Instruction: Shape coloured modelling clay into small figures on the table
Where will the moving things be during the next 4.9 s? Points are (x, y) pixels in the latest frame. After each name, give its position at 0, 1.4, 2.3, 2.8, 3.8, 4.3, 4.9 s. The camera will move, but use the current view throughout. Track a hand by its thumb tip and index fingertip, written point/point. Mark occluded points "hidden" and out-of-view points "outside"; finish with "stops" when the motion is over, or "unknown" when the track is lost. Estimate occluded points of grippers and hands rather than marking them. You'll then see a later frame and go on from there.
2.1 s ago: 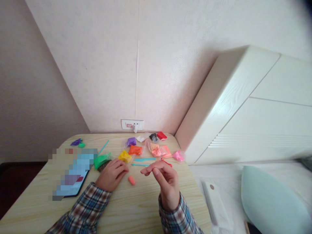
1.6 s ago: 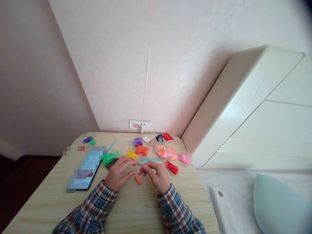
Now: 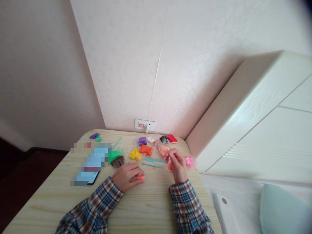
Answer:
salmon-pink clay roll: (140, 177) (136, 167) (134, 164) stops
left hand: (143, 181)/(143, 178) (137, 164)/(137, 163) (136, 164)/(138, 161) (135, 163)/(139, 160) (135, 162)/(139, 162) stops
right hand: (167, 153)/(164, 158) (151, 194)/(151, 201) (155, 214)/(153, 214) (152, 193)/(150, 197) (161, 168)/(164, 182) (156, 181)/(156, 185) (157, 175)/(158, 180)

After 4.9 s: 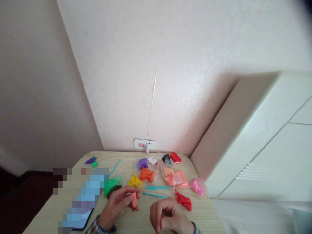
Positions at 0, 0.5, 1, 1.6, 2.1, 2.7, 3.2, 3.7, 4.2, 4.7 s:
salmon-pink clay roll: (135, 200) (136, 202) (136, 203) (137, 206) (138, 208) (137, 206) (136, 207) (140, 212) (140, 212) (138, 205)
left hand: (134, 196)/(139, 192) (134, 198)/(140, 194) (136, 199)/(142, 194) (137, 201)/(143, 197) (138, 207)/(144, 198) (138, 205)/(141, 199) (136, 205)/(139, 200) (141, 209)/(142, 205) (142, 213)/(142, 204) (135, 207)/(138, 199)
right hand: (163, 222)/(164, 227) (143, 226)/(145, 221) (147, 222)/(147, 219) (151, 209)/(150, 219) (154, 201)/(152, 205) (154, 196)/(153, 200) (154, 195)/(152, 199) (156, 195)/(154, 203) (157, 198)/(154, 197) (159, 195)/(160, 196)

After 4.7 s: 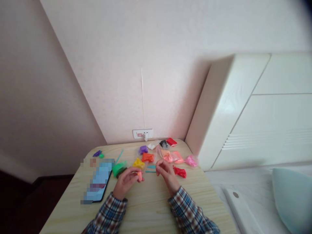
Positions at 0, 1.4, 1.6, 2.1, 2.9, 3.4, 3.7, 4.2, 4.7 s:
salmon-pink clay roll: (140, 176) (142, 183) stops
left hand: (138, 177)/(140, 172) (141, 181)/(146, 179) stops
right hand: (156, 167)/(157, 169) (146, 177)/(142, 177) (147, 177)/(142, 176) (146, 177)/(142, 176) (147, 179)/(140, 176) (150, 181)/(140, 176) (151, 182)/(140, 175) (152, 182)/(142, 178) (153, 181)/(143, 177)

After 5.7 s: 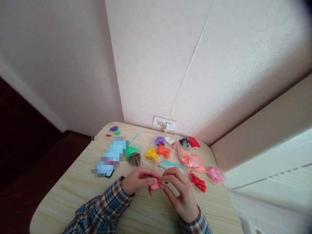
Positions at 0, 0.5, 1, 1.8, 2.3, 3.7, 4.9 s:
salmon-pink clay roll: (155, 187) (156, 181) (157, 179) (156, 180) (155, 180) (157, 187) (165, 191)
left hand: (159, 182)/(162, 183) (161, 188)/(160, 180) (161, 184)/(161, 178) (161, 186)/(161, 179) (161, 186)/(161, 179) (160, 191)/(160, 185) (167, 196)/(168, 189)
right hand: (162, 185)/(158, 183) (163, 181)/(160, 181) (166, 180)/(162, 178) (164, 180)/(161, 180) (164, 180)/(161, 182) (174, 169)/(171, 171) (179, 189)/(173, 181)

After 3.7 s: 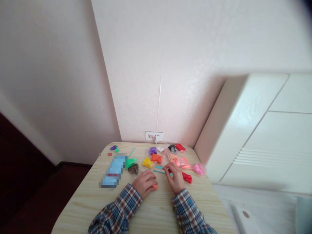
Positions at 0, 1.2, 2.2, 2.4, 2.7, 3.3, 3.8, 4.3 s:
left hand: (157, 188)/(158, 184) (164, 192)/(164, 187) (139, 167)/(143, 165) (135, 164)/(140, 163) (136, 166)/(141, 165) (139, 168)/(144, 168) stops
right hand: (165, 168)/(164, 171) (171, 182)/(166, 178) (166, 195)/(159, 180) (165, 198)/(156, 185) (164, 202)/(155, 187) (159, 204)/(151, 189) (158, 205)/(149, 191) (156, 204)/(148, 190)

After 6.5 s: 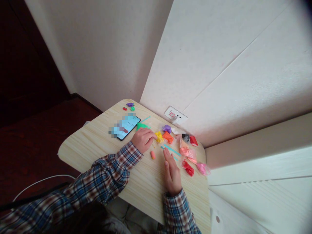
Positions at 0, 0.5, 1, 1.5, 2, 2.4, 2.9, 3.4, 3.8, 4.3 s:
salmon-pink clay roll: (153, 155) (153, 155) (153, 155) (153, 155) (162, 159) (161, 161) hidden hidden hidden (154, 157)
left hand: (152, 136)/(157, 139) (152, 136)/(156, 139) (151, 136)/(156, 138) (151, 135)/(155, 138) (151, 134)/(155, 137) (151, 135)/(155, 138) (151, 135)/(156, 138) (152, 136)/(156, 139) (152, 136)/(156, 139) (156, 156)/(162, 150)
right hand: (164, 163)/(163, 151) (149, 168)/(147, 154) (154, 161)/(155, 149) (156, 158)/(159, 157) (160, 159)/(163, 161) (159, 169)/(163, 155) (157, 175)/(156, 158) (156, 175)/(153, 159) (155, 175)/(152, 159) (167, 170)/(165, 156)

